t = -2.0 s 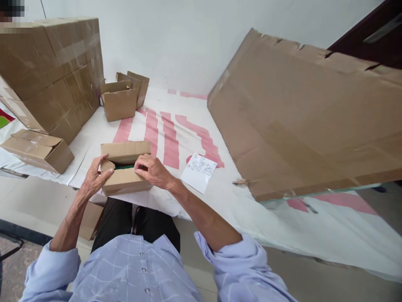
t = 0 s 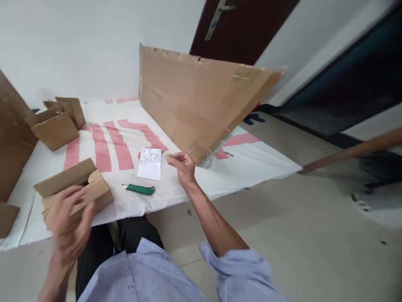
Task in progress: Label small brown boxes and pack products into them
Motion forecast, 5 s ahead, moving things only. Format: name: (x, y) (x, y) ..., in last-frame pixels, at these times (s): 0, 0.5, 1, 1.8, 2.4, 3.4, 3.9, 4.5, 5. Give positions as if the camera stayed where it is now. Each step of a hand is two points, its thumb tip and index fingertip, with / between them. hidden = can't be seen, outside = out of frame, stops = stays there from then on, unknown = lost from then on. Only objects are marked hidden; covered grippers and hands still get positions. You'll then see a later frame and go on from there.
small thin roll of clear tape: (171, 157) (102, 222) (69, 238) (67, 254) (56, 262) (49, 263) (49, 259) (56, 250) (50, 254)
left hand: (95, 203)/(90, 193) (118, 218)/(106, 215) (84, 226)/(89, 218) (107, 231)/(106, 228) (103, 230)/(101, 219) (94, 224)/(97, 218) (94, 224)/(96, 225) (95, 225)/(92, 213) (100, 224)/(95, 213)
right hand: (168, 157)/(174, 158) (121, 201)/(125, 201) (103, 217)/(113, 208) (98, 213)/(106, 203) (97, 228)/(105, 225) (94, 223)/(95, 229) (93, 219)/(95, 222) (95, 220)/(104, 217) (93, 221)/(97, 223)

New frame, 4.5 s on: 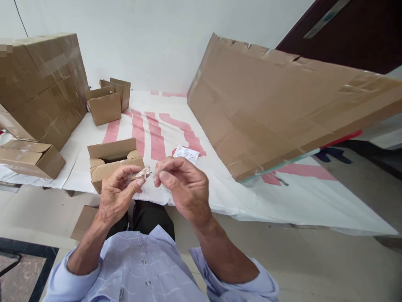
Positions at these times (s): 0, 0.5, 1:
small thin roll of clear tape: (141, 174) (139, 175) (145, 182)
left hand: (147, 180)/(142, 172) (151, 181)/(143, 173) (153, 189)/(147, 190)
right hand: (159, 171)/(162, 173) (149, 175)/(152, 178) (148, 174)/(149, 178)

